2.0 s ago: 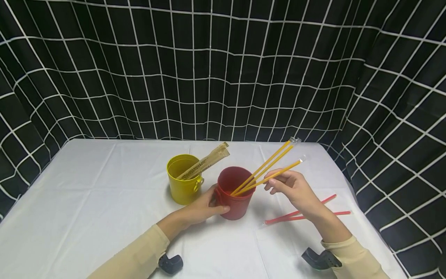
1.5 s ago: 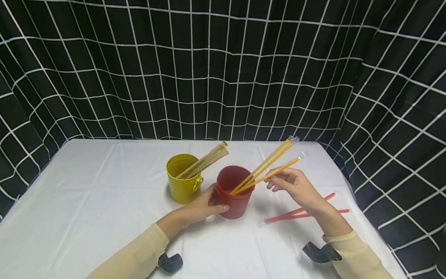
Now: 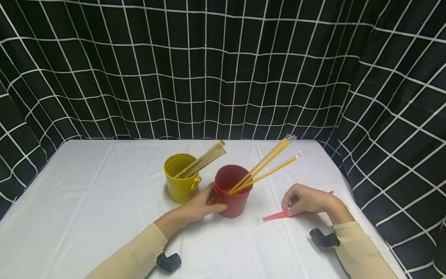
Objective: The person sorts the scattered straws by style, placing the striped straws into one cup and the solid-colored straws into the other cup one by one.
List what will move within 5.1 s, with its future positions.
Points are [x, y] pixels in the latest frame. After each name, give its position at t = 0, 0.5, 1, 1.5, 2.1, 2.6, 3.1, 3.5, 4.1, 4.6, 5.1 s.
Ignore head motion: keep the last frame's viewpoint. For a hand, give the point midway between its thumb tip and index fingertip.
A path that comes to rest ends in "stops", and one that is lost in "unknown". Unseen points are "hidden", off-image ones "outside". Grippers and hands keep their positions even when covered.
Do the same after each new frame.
red wrapped straw: [300, 208] [290, 194] [289, 171] [297, 168] [300, 162] [304, 160] [303, 159] [287, 165] [267, 175] stops
right hand: [291, 207] [282, 193] [291, 165] [309, 153] [315, 150] [318, 148] [316, 149] [295, 157] [266, 177] [265, 178] [275, 189]

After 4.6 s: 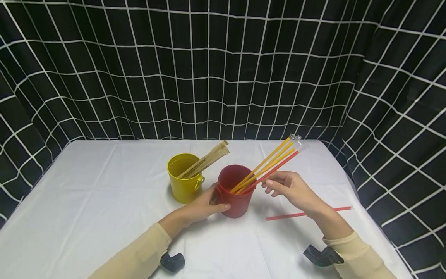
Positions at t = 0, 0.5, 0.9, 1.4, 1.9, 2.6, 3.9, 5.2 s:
red wrapped straw: [309, 213] [309, 213] [309, 213] [308, 214] [309, 215] [310, 205] [316, 181] [306, 157]
right hand: [269, 178] [278, 189] [296, 198] [297, 211] [296, 211] [297, 201] [317, 169] [318, 144]

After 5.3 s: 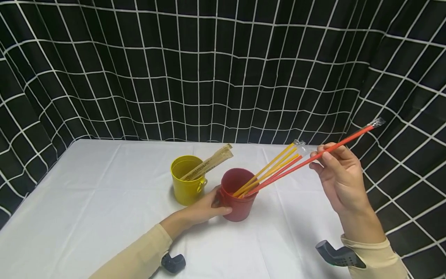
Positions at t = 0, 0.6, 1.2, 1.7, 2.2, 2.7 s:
red wrapped straw: [310, 160] [289, 165] [270, 172] stops
right hand: [320, 149] [298, 156] [275, 166] [271, 168] [271, 168] [270, 172]

